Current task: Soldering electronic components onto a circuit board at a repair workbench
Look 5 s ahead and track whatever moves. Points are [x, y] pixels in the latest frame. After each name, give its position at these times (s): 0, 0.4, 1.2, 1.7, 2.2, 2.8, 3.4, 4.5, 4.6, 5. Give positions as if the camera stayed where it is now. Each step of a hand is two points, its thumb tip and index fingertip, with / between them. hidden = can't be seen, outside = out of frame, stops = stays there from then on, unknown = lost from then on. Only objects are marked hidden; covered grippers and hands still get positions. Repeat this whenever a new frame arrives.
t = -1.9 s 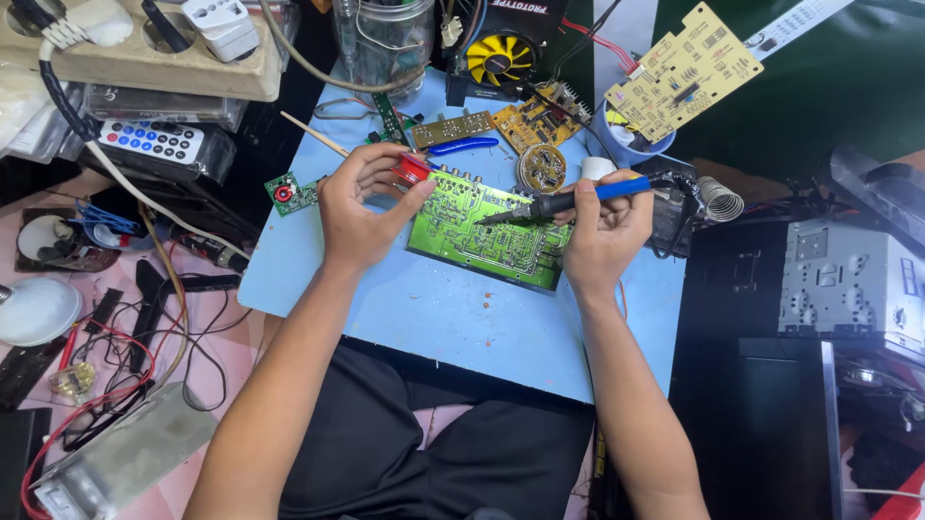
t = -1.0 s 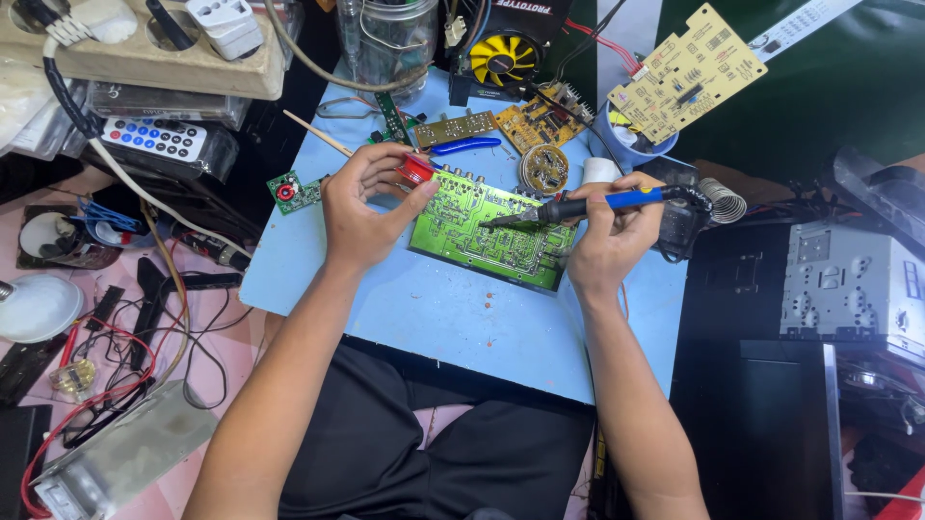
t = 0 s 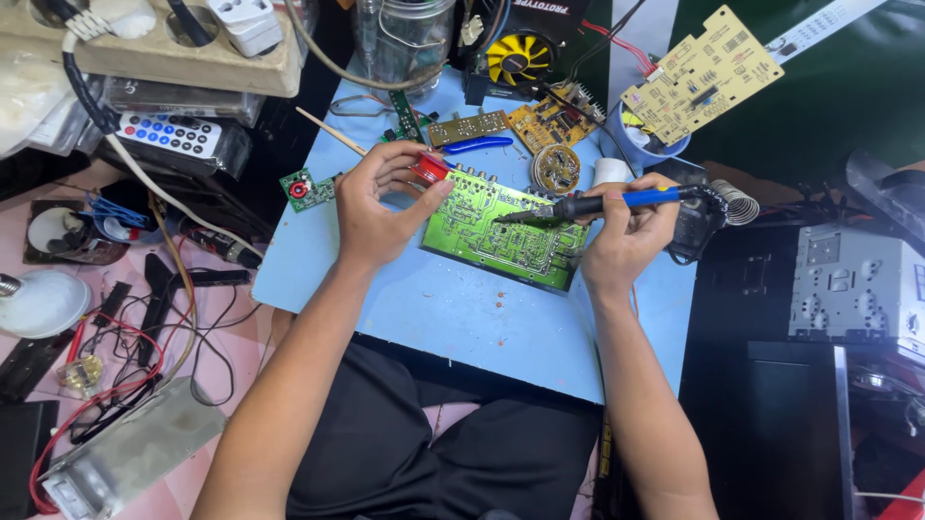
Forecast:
blue and black soldering iron: [597, 204] [592, 206] [619, 192] [611, 190] [620, 191] [623, 182] stops
red solder wire spool: [431, 169] [432, 172] [421, 162] [418, 155] [413, 146] [418, 155] [412, 142] [406, 169] [406, 169] [411, 164]
left hand: [450, 183]/[424, 152] [449, 189]/[424, 156] [433, 175]/[417, 144] [426, 167]/[414, 134] [422, 167]/[406, 118] [420, 166]/[413, 128] [420, 163]/[403, 113] [398, 149]/[415, 144] [391, 151]/[416, 149] [396, 149]/[421, 137]
right hand: [613, 184]/[633, 185] [609, 186]/[630, 187] [646, 174]/[659, 176] [640, 173]/[639, 172] [648, 173]/[647, 172] [621, 175]/[650, 166] [639, 168]/[650, 162] stops

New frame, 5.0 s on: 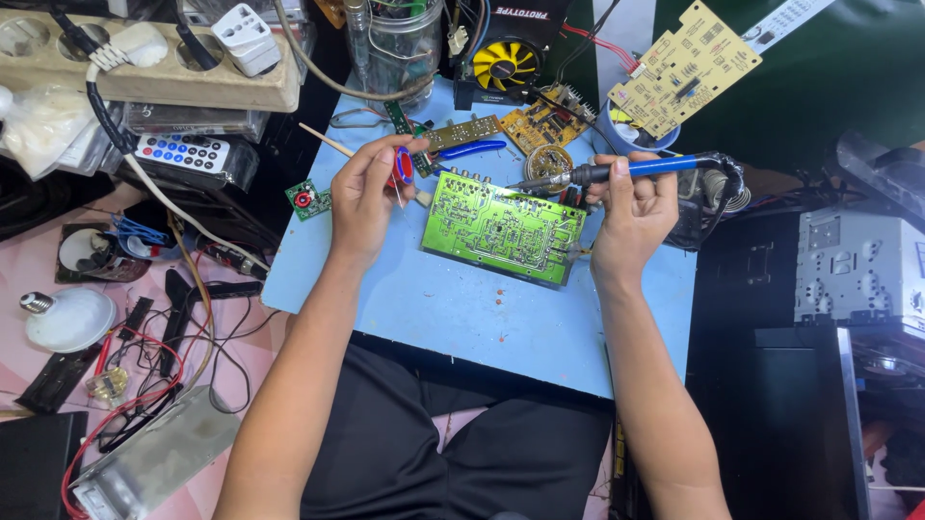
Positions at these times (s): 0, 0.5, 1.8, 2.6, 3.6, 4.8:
blue and black soldering iron: [604, 172] [605, 173] [584, 183] [572, 187] stops
red solder wire spool: [402, 166] [407, 161] [441, 185] stops
left hand: [387, 153]/[410, 141] [419, 175]/[409, 135] [458, 201]/[443, 165] stops
right hand: [622, 160]/[634, 155] [623, 160]/[634, 155] [587, 162]/[601, 160] [573, 169]/[592, 160] stops

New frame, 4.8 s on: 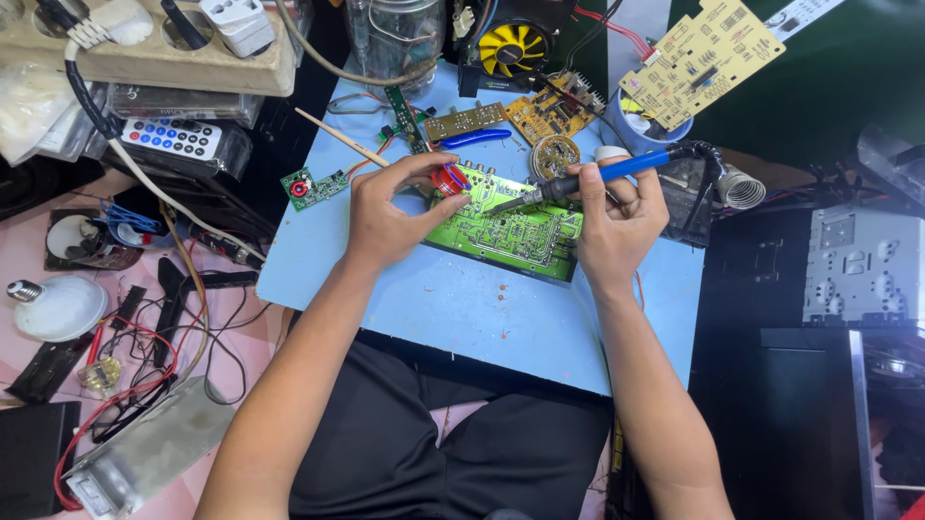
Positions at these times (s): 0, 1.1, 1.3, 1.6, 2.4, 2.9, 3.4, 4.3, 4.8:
blue and black soldering iron: [582, 181] [581, 181] [581, 181] [582, 181] [580, 186] [582, 187] [591, 186] [600, 173] [601, 175]
red solder wire spool: [449, 181] [453, 183] [453, 183] [442, 173] [442, 174] [442, 174] [442, 174] [402, 141] [429, 156]
left hand: [466, 199]/[450, 162] [467, 202]/[455, 165] [469, 202]/[456, 165] [461, 191]/[444, 156] [458, 189]/[444, 156] [459, 191]/[445, 156] [458, 190]/[443, 158] [403, 154]/[400, 107] [438, 178]/[421, 140]
right hand: [586, 164]/[602, 158] [586, 163]/[602, 159] [586, 165]/[602, 159] [587, 159]/[601, 156] [585, 164]/[599, 158] [592, 170]/[602, 161] [601, 173]/[611, 160] [616, 153]/[622, 149] [619, 153]/[624, 151]

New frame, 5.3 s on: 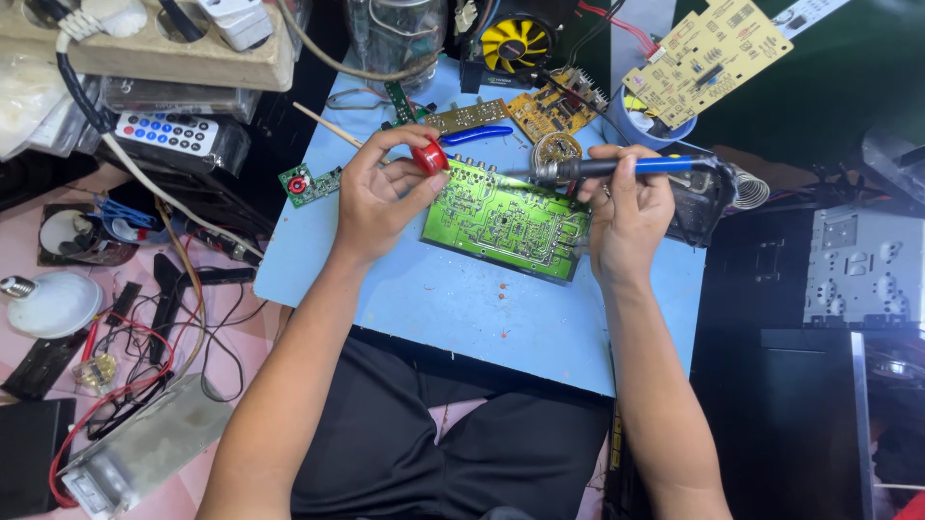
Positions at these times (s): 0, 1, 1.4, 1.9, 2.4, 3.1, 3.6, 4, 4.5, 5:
blue and black soldering iron: [601, 168] [602, 172] [593, 174] [592, 174] [591, 177] stops
red solder wire spool: [431, 157] [456, 178] [438, 158] [451, 174] [466, 191] [471, 200] stops
left hand: [445, 177]/[428, 143] [468, 197]/[445, 169] [445, 171]/[429, 141] [463, 197]/[447, 154] [477, 213]/[468, 173] [479, 219]/[470, 182] stops
right hand: [631, 158]/[623, 154] [611, 156]/[614, 147] [597, 156]/[605, 149] [595, 157]/[606, 150] [592, 156]/[607, 153] [581, 161]/[599, 159] stops

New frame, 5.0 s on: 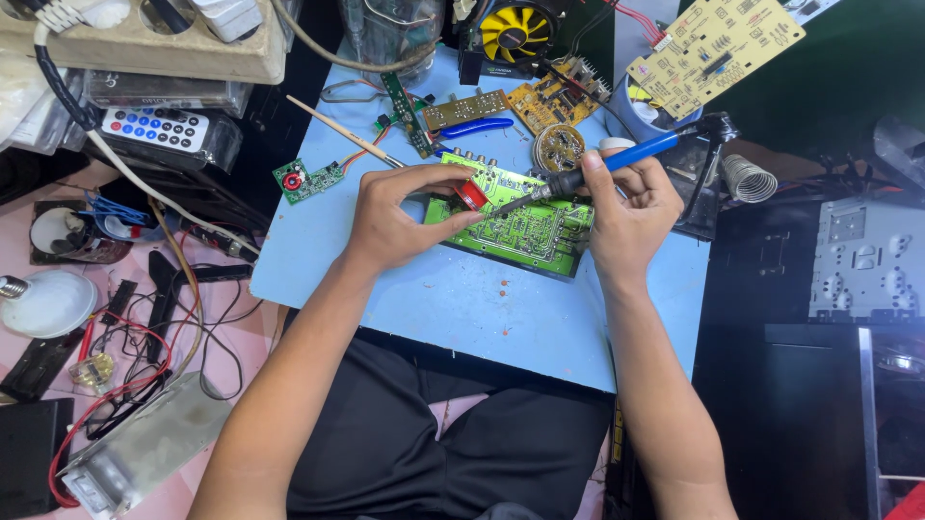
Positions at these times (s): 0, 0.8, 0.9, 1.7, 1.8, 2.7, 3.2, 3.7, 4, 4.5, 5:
red solder wire spool: [471, 195] [456, 172] stops
left hand: [481, 216]/[467, 178] [469, 194]/[448, 154] [469, 195]/[449, 154] [468, 196]/[451, 156] [469, 196]/[451, 156] [469, 197]/[451, 157] [469, 197]/[451, 157] [468, 197]/[450, 156] stops

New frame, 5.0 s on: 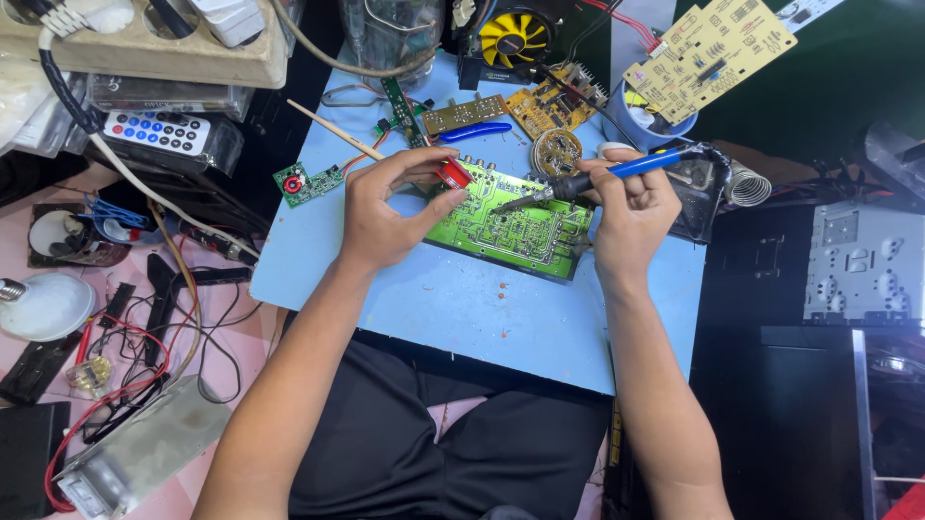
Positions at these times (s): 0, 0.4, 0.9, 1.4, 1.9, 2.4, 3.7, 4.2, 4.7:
blue and black soldering iron: [591, 179] [609, 167] stops
red solder wire spool: [454, 175] [441, 160] [437, 164] [428, 169] [434, 168] [432, 170] [419, 161] [416, 168] [419, 169]
left hand: [465, 193]/[449, 155] [442, 181]/[443, 140] [446, 191]/[440, 143] [432, 187]/[438, 153] [443, 182]/[445, 151] [444, 191]/[444, 154] [432, 175]/[430, 142] [428, 172]/[426, 159] [413, 161]/[421, 151]
right hand: [595, 165]/[605, 152] [620, 147]/[627, 142] stops

